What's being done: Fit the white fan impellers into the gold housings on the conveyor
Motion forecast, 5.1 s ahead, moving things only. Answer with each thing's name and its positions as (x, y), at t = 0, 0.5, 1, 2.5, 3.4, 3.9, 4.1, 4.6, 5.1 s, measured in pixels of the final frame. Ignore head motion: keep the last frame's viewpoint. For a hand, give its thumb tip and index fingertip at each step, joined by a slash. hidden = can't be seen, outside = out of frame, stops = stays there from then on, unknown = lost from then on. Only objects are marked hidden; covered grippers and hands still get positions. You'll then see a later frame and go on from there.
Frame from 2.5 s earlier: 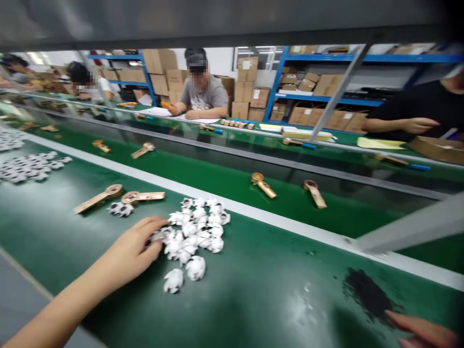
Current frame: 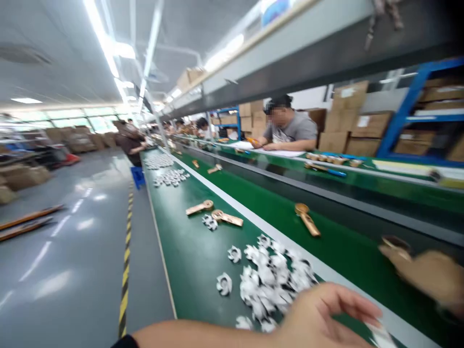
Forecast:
white fan impeller: (381, 335) (370, 329) (385, 347) hidden hidden hidden hidden hidden hidden
pile of white fan impellers: (270, 280) (270, 280) (270, 280) (269, 290) outside outside stops
left hand: outside/(372, 316) outside/(358, 307) outside/(388, 345) outside/(253, 248) outside outside outside unknown

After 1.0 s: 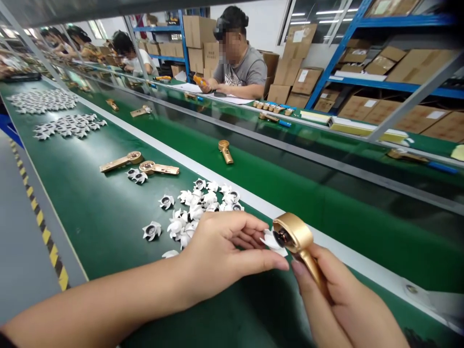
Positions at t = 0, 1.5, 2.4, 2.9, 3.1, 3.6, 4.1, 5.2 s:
white fan impeller: hidden hidden hidden (309, 258) (320, 254) (412, 309) (411, 322) (354, 215)
pile of white fan impellers: (197, 213) (200, 227) (308, 340) (292, 290) stops
left hand: (282, 264)/(276, 240) (186, 278)/(184, 194) (334, 270)/(349, 278) (317, 275)/(307, 259) (336, 271)/(321, 262) (442, 344)/(421, 298) outside/(399, 309) (386, 246)/(356, 211)

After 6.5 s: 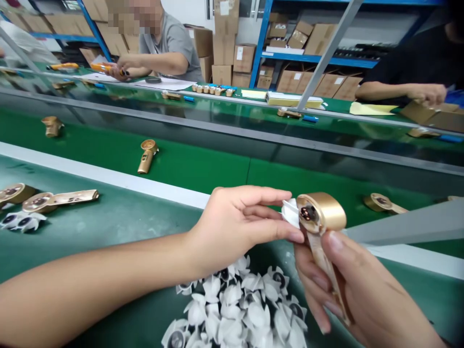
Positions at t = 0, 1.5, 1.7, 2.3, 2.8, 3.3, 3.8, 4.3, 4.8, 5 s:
gold fan housing: (323, 237) hidden hidden (317, 262) (294, 191) (311, 216) (260, 184) (221, 177) stops
white fan impeller: (291, 213) (315, 234) (311, 234) (298, 276) (281, 196) (297, 189) (250, 192) hidden hidden hidden
white fan impeller: hidden hidden hidden hidden (220, 256) (221, 249) (220, 251) (244, 236) (277, 226) (277, 235)
left hand: (303, 238)/(300, 201) (317, 268)/(319, 206) (335, 267)/(330, 222) (292, 323)/(339, 256) (266, 225)/(277, 188) (216, 261)/(239, 255) (215, 253)/(235, 254) (238, 249)/(247, 238) (271, 225)/(267, 221) (278, 255)/(275, 230)

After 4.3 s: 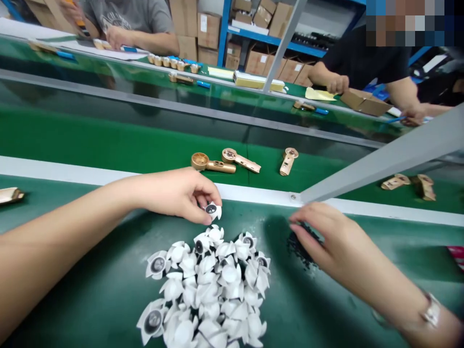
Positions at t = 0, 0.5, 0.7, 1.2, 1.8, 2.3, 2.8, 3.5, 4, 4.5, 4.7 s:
gold fan housing: (289, 160) (289, 160) (289, 160) (289, 160) (289, 160) hidden hidden (264, 194) (263, 192) (262, 195) (257, 194)
white fan impeller: (212, 210) (239, 193) (239, 200) (242, 223) (241, 225) (171, 101) (187, 136) (236, 193) (232, 184) (228, 183) (227, 183)
left hand: (209, 224)/(218, 213) (237, 196)/(234, 194) (243, 220)/(241, 200) (254, 252)/(256, 216) (254, 251)/(255, 220) (201, 132)/(210, 104) (211, 154)/(225, 134) (255, 218)/(243, 194) (252, 209)/(240, 188) (251, 202)/(235, 190) (248, 200)/(234, 191)
right hand: (294, 223)/(288, 221) (306, 264)/(291, 260) (290, 246)/(284, 248) (259, 220)/(257, 232) (258, 223)/(255, 229) (213, 151)/(212, 155) unknown

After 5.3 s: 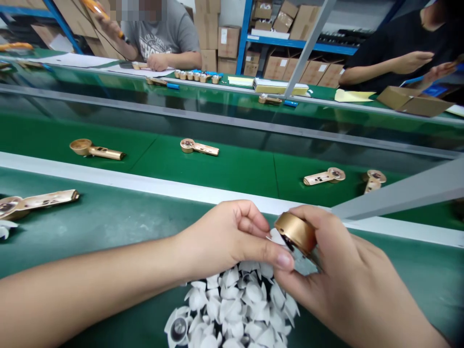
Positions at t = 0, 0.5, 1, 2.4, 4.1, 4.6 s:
gold fan housing: (297, 235) (292, 234) (303, 234) hidden (174, 157) (174, 157)
white fan impeller: hidden hidden hidden hidden (183, 269) (174, 240)
left hand: (300, 265)/(262, 230) (304, 269)/(264, 239) (306, 276)/(268, 237) (148, 153)/(142, 143) (175, 272)/(182, 241) (181, 254)/(185, 228)
right hand: (285, 246)/(289, 224) (283, 248)/(285, 229) (281, 253)/(282, 213) (190, 159)/(194, 146) (360, 272)/(352, 266) (333, 285)/(320, 284)

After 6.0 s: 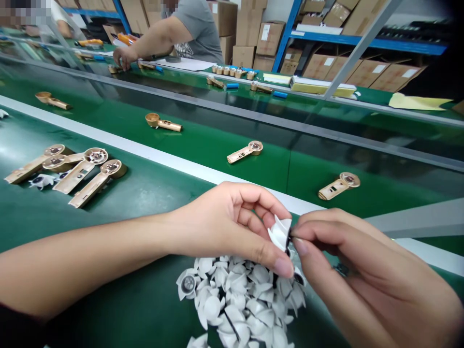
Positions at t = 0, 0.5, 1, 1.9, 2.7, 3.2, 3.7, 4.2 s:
gold fan housing: (245, 152) (245, 152) (250, 147) (289, 220) (275, 224) (293, 177) stops
white fan impeller: (281, 234) (247, 163) (206, 109) (263, 210) (257, 211) (298, 167) (313, 176) (313, 176)
white fan impeller: hidden (213, 235) (213, 235) (213, 235) (213, 235) (213, 235) (215, 221) (212, 209)
left hand: (287, 285)/(285, 224) (267, 180)/(250, 165) (225, 131)/(222, 107) (273, 242)/(281, 200) (269, 229)/(275, 208) (243, 221)/(244, 207) (212, 232)/(226, 229) (217, 220)/(217, 215)
right hand: (301, 245)/(298, 250) (278, 184)/(263, 159) (234, 156)/(240, 129) (267, 215)/(279, 184) (269, 222)/(259, 204) (279, 178)/(309, 148) (355, 267)/(346, 261) (349, 295)/(340, 286)

